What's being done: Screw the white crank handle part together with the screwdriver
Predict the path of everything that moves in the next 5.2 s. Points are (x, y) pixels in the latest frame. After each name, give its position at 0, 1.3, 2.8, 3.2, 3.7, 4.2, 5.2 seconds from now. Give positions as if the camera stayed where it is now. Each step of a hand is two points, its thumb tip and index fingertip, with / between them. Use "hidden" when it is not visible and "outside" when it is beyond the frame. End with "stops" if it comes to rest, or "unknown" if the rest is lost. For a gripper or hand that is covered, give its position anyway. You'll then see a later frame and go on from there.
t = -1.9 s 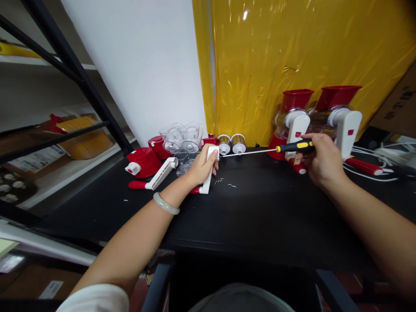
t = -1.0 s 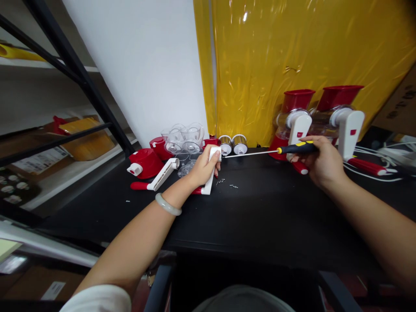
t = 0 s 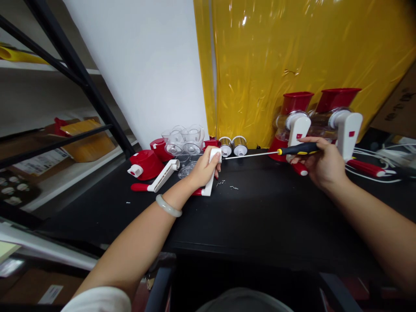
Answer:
right hand: (313, 145)/(303, 141) (313, 144)/(304, 141) (313, 145)/(305, 141) (308, 137)/(305, 142) (316, 133)/(306, 145) (315, 146)/(306, 142) (318, 137)/(305, 144)

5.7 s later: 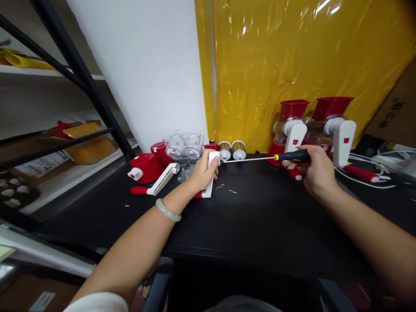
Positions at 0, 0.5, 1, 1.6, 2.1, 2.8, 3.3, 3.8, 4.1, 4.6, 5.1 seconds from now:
black and yellow screwdriver: (274, 158) (274, 158) (273, 157) (275, 157) (281, 159) (283, 155) (271, 153) (272, 156) (275, 151) (278, 152) (280, 156)
white crank handle with red grip: (209, 179) (208, 178) (208, 178) (208, 176) (208, 172) (207, 166) (203, 171) (204, 171) (207, 175) (209, 178) (211, 177)
right hand: (304, 147)/(301, 148) (311, 146)/(299, 149) (305, 150)/(299, 148) (312, 149)/(301, 148) (317, 149)/(307, 149) (334, 146)/(321, 141) (307, 144)/(302, 145) (308, 140)/(298, 154) (311, 144)/(300, 140) (313, 145)/(305, 143) (313, 141)/(312, 162)

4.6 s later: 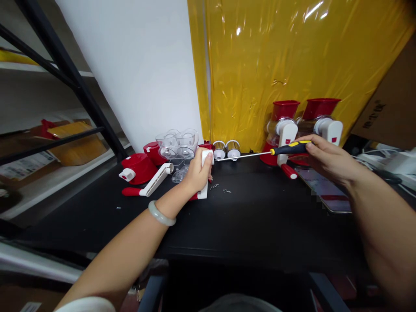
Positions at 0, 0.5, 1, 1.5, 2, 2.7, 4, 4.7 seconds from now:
right hand: (304, 145)/(296, 143) (303, 141)/(303, 161) (299, 146)/(296, 141) (295, 144)/(292, 147) unknown

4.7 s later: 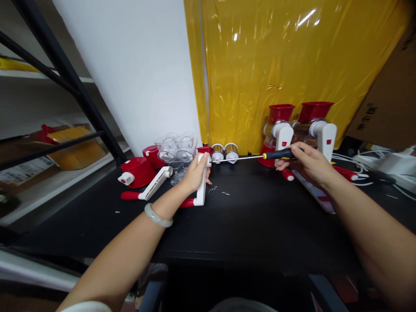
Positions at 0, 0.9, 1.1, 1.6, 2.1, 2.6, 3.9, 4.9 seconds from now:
right hand: (290, 148)/(288, 153) (292, 150)/(285, 145) (290, 154)/(289, 146) (285, 149)/(287, 152) (285, 148)/(284, 162) (289, 148)/(288, 145) (289, 148)/(285, 160) (292, 148)/(286, 145)

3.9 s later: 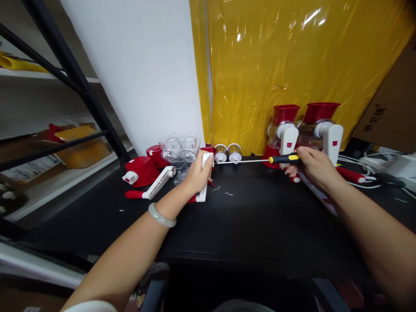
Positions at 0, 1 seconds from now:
right hand: (294, 149)/(290, 161) (297, 149)/(291, 145)

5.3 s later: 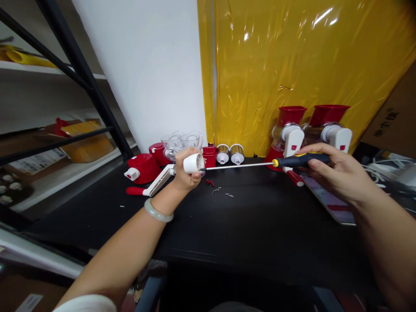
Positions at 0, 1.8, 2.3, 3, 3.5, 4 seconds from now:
black and yellow screwdriver: (273, 163) (274, 163) (275, 167) (271, 156) (265, 159) (264, 159)
white crank handle with red grip: (191, 165) (195, 166) (196, 170) (198, 176) stops
left hand: (201, 179)/(193, 153) (204, 179)/(202, 155) (205, 185)/(204, 161) (209, 149)/(209, 154) (210, 151)/(208, 162) (207, 149)/(207, 157)
right hand: (301, 160)/(296, 155) (302, 159)/(298, 153) (303, 154)/(298, 166) (301, 161)/(309, 147) (288, 162)/(289, 154) (287, 159)/(284, 156)

